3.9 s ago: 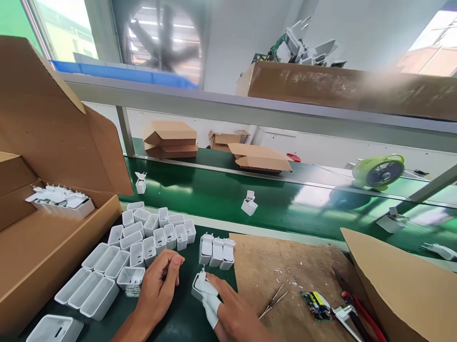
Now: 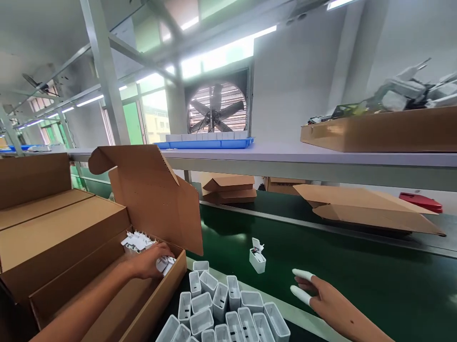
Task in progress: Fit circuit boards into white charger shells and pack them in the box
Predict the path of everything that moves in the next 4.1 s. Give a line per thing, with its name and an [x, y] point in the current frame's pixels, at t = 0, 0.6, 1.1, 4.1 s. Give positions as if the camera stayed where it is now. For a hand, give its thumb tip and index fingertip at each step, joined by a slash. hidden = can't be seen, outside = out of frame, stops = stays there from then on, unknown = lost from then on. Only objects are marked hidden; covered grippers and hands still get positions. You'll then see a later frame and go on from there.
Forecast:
left hand: [159, 277]/[174, 260] [168, 271]/[161, 284] [190, 279]/[179, 291] [152, 263]/[152, 253]
right hand: [299, 288]/[295, 279] [270, 269]/[271, 258] outside outside

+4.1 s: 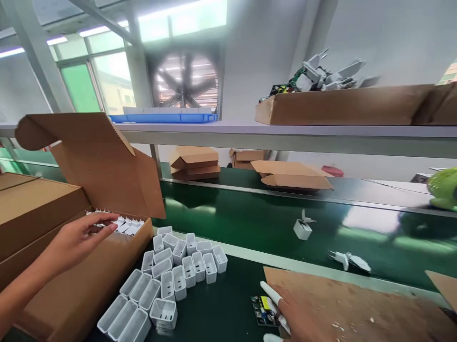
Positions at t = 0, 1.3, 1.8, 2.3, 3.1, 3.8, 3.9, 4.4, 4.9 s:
circuit board with yellow transformer and plug: [265, 310] [273, 332] [273, 332] [265, 328] [258, 335] [254, 331] [254, 330] [257, 335] [260, 335]
green circuit board with white pad and plug: [353, 261] [333, 264] [333, 318] stops
right hand: [276, 335]/[261, 286] [319, 261]/[322, 253] outside/[293, 314] outside/[267, 307] outside/[249, 314] outside/[252, 296] outside/[251, 297] outside/[252, 312] outside/[256, 322]

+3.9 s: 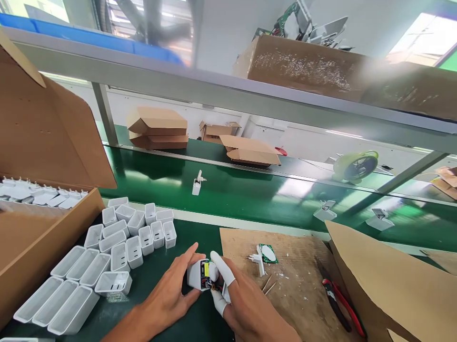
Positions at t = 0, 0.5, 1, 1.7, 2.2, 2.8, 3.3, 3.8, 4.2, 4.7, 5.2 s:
left hand: [193, 287]/[196, 244] [195, 290]/[199, 248] [198, 291]/[203, 253] [200, 290]/[202, 254] [199, 291]/[202, 253] [200, 290]/[201, 251] [199, 291]/[200, 252] [202, 291]/[202, 253] [199, 289]/[202, 253] [200, 288]/[201, 252] [196, 290]/[201, 251]
right hand: [226, 295]/[209, 252] [228, 298]/[208, 262] [231, 296]/[210, 270] [236, 297]/[213, 277] [237, 298]/[212, 266] [236, 296]/[210, 265] [233, 294]/[208, 267] [231, 290]/[211, 271] [240, 298]/[209, 268] [230, 289]/[208, 256] [223, 290]/[208, 263]

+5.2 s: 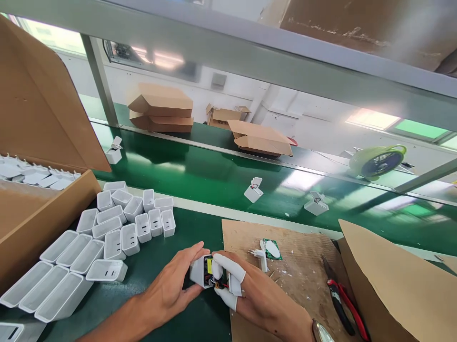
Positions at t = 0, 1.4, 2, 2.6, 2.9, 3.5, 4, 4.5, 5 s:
circuit board with yellow transformer and plug: [212, 271] [212, 266] [203, 268] [203, 263] [200, 266] [199, 269] hidden hidden hidden
white charger shell: [199, 271] [199, 269] [201, 269] [201, 265] [199, 272] [200, 273] [201, 267] [200, 260] [201, 256]
left hand: [195, 282]/[202, 245] [199, 281]/[201, 243] [197, 283]/[200, 242] [198, 273]/[196, 236] [190, 260]/[192, 241] [195, 268]/[196, 249] [202, 250]/[200, 252] [181, 238]/[185, 233] [181, 242]/[189, 236]
right hand: [223, 288]/[209, 260] [223, 281]/[211, 248] [226, 279]/[226, 232] [232, 271]/[229, 243] [203, 278]/[197, 264] [207, 279]/[194, 265] [212, 285]/[199, 269] [208, 273]/[194, 262] [210, 267]/[195, 256]

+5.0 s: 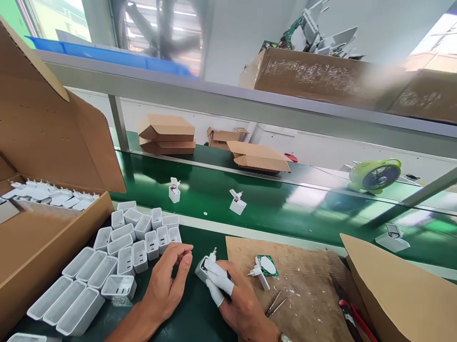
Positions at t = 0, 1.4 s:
left hand: [186, 255]/[193, 249] [208, 274]/[203, 247]
right hand: [214, 282]/[199, 269] [214, 287]/[215, 261]

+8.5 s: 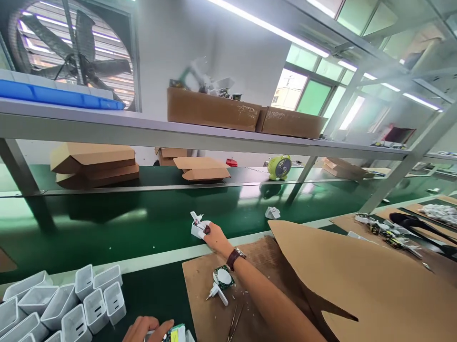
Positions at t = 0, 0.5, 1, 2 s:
white charger with loose plug cap: [199, 228] [196, 232] [185, 234] [185, 234]
right hand: [196, 231]/[198, 226] [190, 234]/[193, 230] [235, 287]/[227, 269] outside/[177, 324]

